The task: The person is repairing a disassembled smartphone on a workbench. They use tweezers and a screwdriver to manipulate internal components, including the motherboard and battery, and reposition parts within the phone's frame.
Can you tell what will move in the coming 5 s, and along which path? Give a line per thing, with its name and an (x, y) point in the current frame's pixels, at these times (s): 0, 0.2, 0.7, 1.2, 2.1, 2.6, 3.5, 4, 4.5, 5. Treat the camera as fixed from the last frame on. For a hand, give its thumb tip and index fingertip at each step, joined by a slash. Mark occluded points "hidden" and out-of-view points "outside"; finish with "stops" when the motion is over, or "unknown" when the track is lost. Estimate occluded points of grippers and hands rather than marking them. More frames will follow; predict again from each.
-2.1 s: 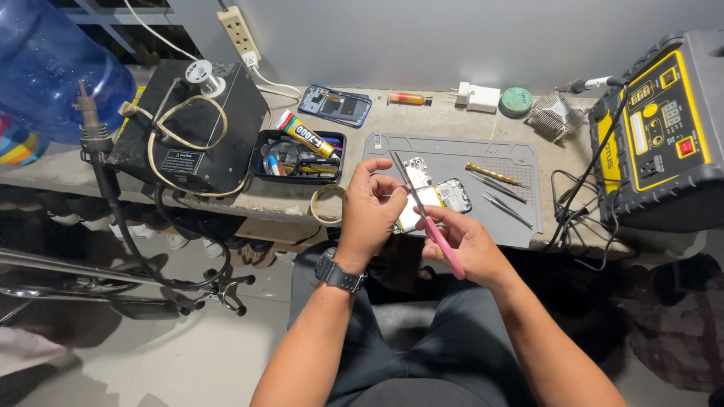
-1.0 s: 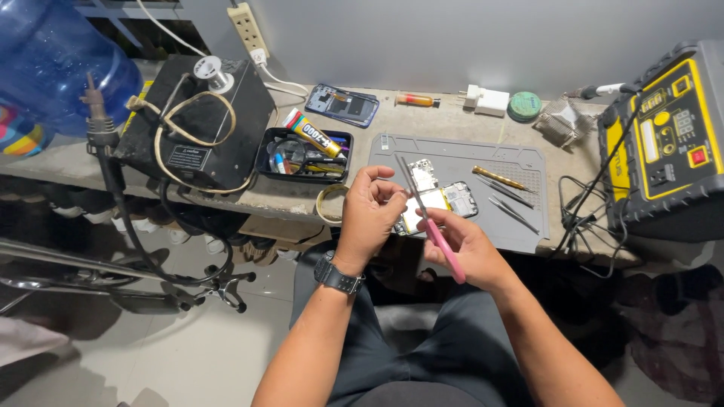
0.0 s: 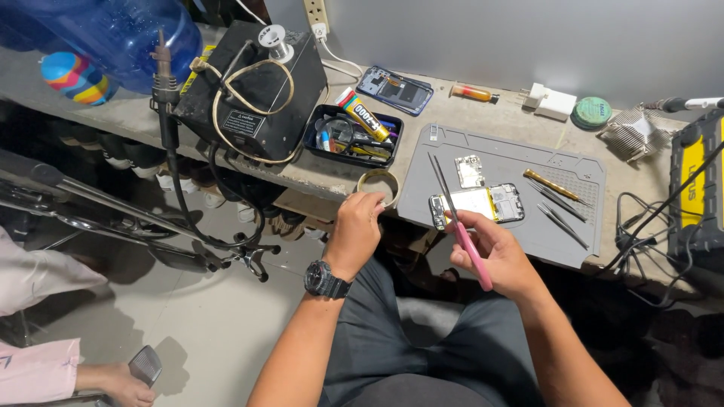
pink-handled scissors: (459, 228) (458, 229) (456, 229) (455, 230) (462, 225) (480, 227) (493, 245) (498, 241) (500, 240) (491, 241)
left hand: (383, 205)/(386, 196) (386, 205)/(394, 204) (390, 208)/(396, 204) (389, 206)/(391, 200) (470, 210)/(459, 204) (491, 213)/(490, 204) (506, 237)/(506, 226) (504, 239)/(502, 247) (508, 237)/(501, 249) (499, 235)/(491, 247)
right hand: (445, 259)/(447, 218) (443, 262)/(444, 221) (445, 262)/(446, 219) (443, 265)/(445, 222) (453, 246)/(482, 201) (560, 235)/(562, 220) (558, 219)/(562, 219) (541, 217)/(549, 203) (535, 215)/(544, 204) (535, 213)/(545, 204)

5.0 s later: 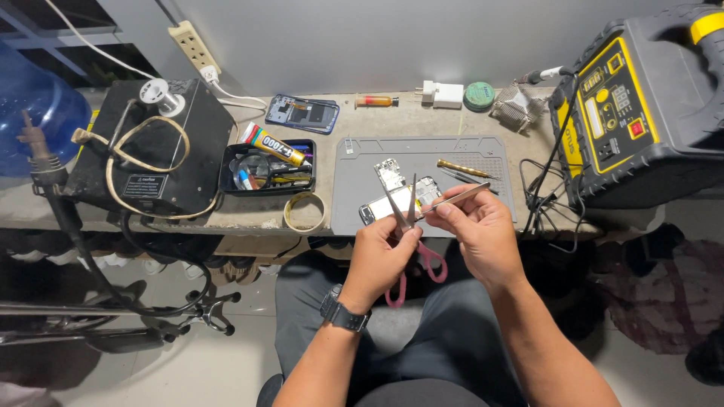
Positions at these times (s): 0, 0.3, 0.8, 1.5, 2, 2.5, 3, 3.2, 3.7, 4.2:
pink-handled scissors: (408, 240) (358, 245) (273, 261) (297, 259) (468, 227) (502, 211) (499, 209) (502, 203) (526, 178) (524, 190)
metal tweezers: (457, 197) (453, 193) (410, 199) (417, 196) (581, 181) (606, 191) (599, 185) (595, 186) (592, 188) (524, 191)
left hand: (414, 232)/(410, 246) (361, 222)/(373, 214) (276, 239)/(282, 218) (311, 237)/(300, 223) (460, 224)/(467, 199) (495, 204)/(492, 186) (492, 201)/(489, 182) (495, 200)/(495, 180) (517, 190)/(526, 179) (425, 220)/(431, 208)
right hand: (438, 204)/(445, 192) (433, 203)/(440, 190) (394, 209)/(401, 196) (399, 208)/(406, 195) (556, 183)/(572, 177) (584, 191)/(598, 184) (576, 185)/(589, 179) (574, 186)/(587, 178) (568, 188)/(583, 181) (503, 194)/(514, 186)

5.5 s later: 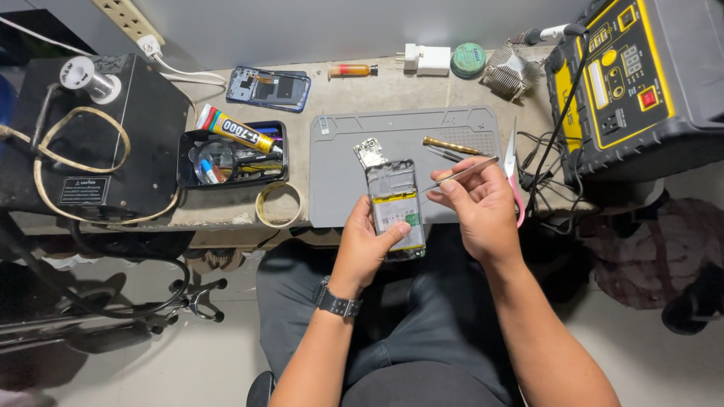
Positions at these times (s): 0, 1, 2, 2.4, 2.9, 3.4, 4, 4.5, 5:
metal tweezers: (464, 173) (435, 179) (429, 179) (426, 181) (423, 183) (422, 183) (431, 182) (430, 182) (440, 179)
open phone frame with battery: (396, 210) (399, 234) (395, 233) (391, 231) (389, 229) (389, 228) (388, 228) (387, 229) (397, 229)
left hand: (412, 224)/(392, 200) (392, 201)/(393, 201) (404, 208)/(395, 200) (405, 210)/(392, 198) (401, 206)/(389, 196) stops
right hand: (444, 179)/(456, 168) (421, 191)/(425, 179) (417, 191)/(419, 180) (416, 192)/(417, 182) (413, 194)/(414, 183) (414, 194)/(415, 184) (418, 190)/(422, 179) (419, 191)/(422, 180) (427, 187)/(428, 176)

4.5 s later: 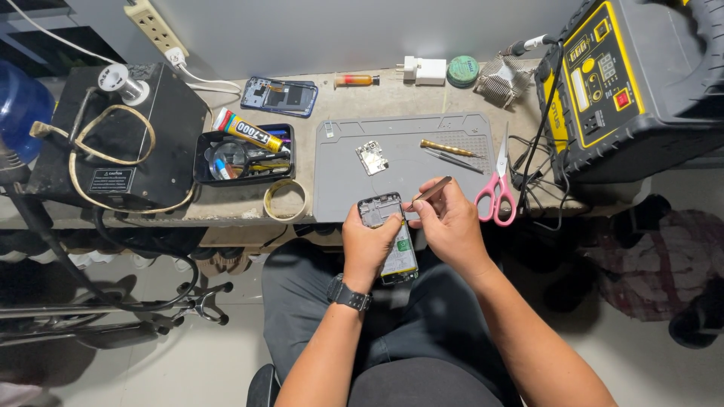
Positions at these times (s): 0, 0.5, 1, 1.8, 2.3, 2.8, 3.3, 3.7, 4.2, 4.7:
metal tweezers: (429, 192) (436, 190) (426, 198) (427, 197) (428, 198) (431, 197) (438, 175) (447, 168) stops
open phone frame with battery: (389, 239) (397, 239) (401, 241) (401, 241) (400, 241) (399, 242) (349, 241) (351, 253) (359, 238) (384, 211)
phone motherboard: (372, 158) (372, 158) (372, 158) (372, 158) (372, 158) (372, 158) (372, 158) (368, 179) (401, 169) (446, 191)
left hand: (401, 214)/(387, 206) (399, 214)/(391, 208) (396, 217)/(392, 209) (395, 214)/(390, 206) (394, 216)/(390, 207) (394, 215)/(386, 207) (342, 211)/(341, 203) (349, 221)/(353, 217) (362, 209)/(362, 201) (413, 193)/(414, 182)
right hand: (418, 201)/(421, 191) (426, 198)/(427, 187) (418, 204)/(421, 196) (418, 203)/(421, 196) (419, 204)/(422, 196) (421, 203)/(424, 194) (447, 184)/(448, 174) (381, 189)/(363, 163) (395, 175)/(392, 149) (455, 182)/(459, 163)

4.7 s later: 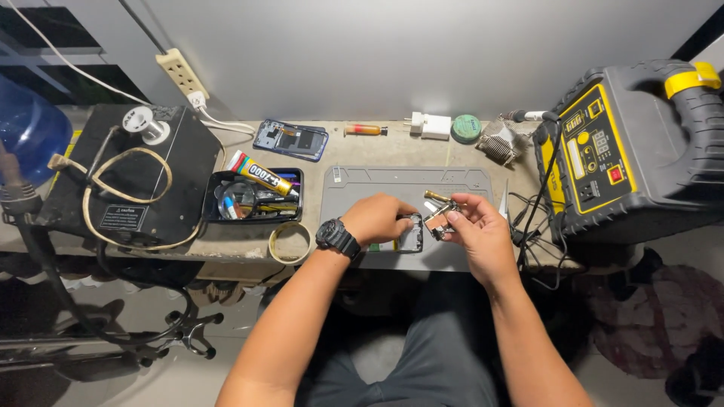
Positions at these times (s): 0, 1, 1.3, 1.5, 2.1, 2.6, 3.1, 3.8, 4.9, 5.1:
phone motherboard: (442, 222) (437, 231) (434, 225) (435, 222) (441, 216) (437, 219) (422, 226) stops
left hand: (410, 221)/(412, 211) (397, 251)/(401, 236) (398, 248)/(398, 234) (398, 243)/(404, 234) (409, 239)/(408, 242) (411, 240)/(409, 241) (401, 245)/(400, 246) stops
right hand: (451, 213)/(455, 196) (437, 240)/(435, 219) (435, 244)/(430, 217) (433, 238)/(428, 206) (438, 235)/(435, 201) (436, 236)/(433, 201) (423, 242)/(416, 208) (421, 243)/(413, 211) (434, 233)/(427, 208) (439, 229)/(428, 220)

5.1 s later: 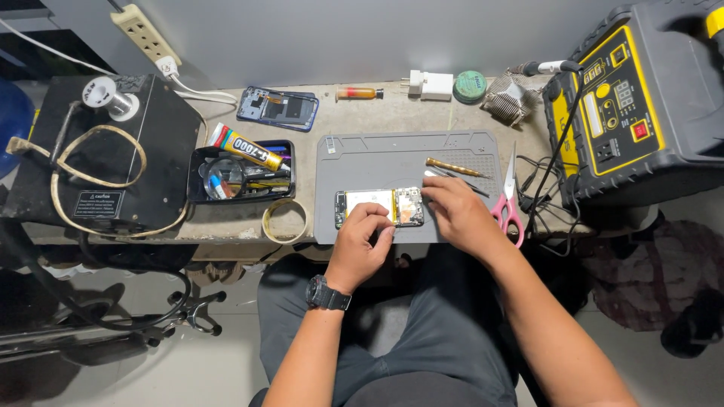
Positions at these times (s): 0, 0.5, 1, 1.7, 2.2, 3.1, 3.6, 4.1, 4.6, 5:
left hand: (391, 226)/(390, 228) (392, 225)/(391, 226) (394, 226)/(391, 226) (394, 225)/(392, 226) (394, 225)/(392, 224) (410, 238)/(406, 215) (408, 236)/(404, 214) (390, 231)/(383, 193) (389, 219)/(393, 188) (383, 216)/(384, 173)
right hand: (432, 203)/(420, 194) (428, 206)/(420, 196) (428, 203)/(416, 202) (429, 200)/(419, 202) (442, 215)/(428, 211) (432, 193)/(414, 190) (426, 192)/(417, 193) (404, 208)/(405, 198) (407, 205)/(403, 187) (418, 193)/(414, 171)

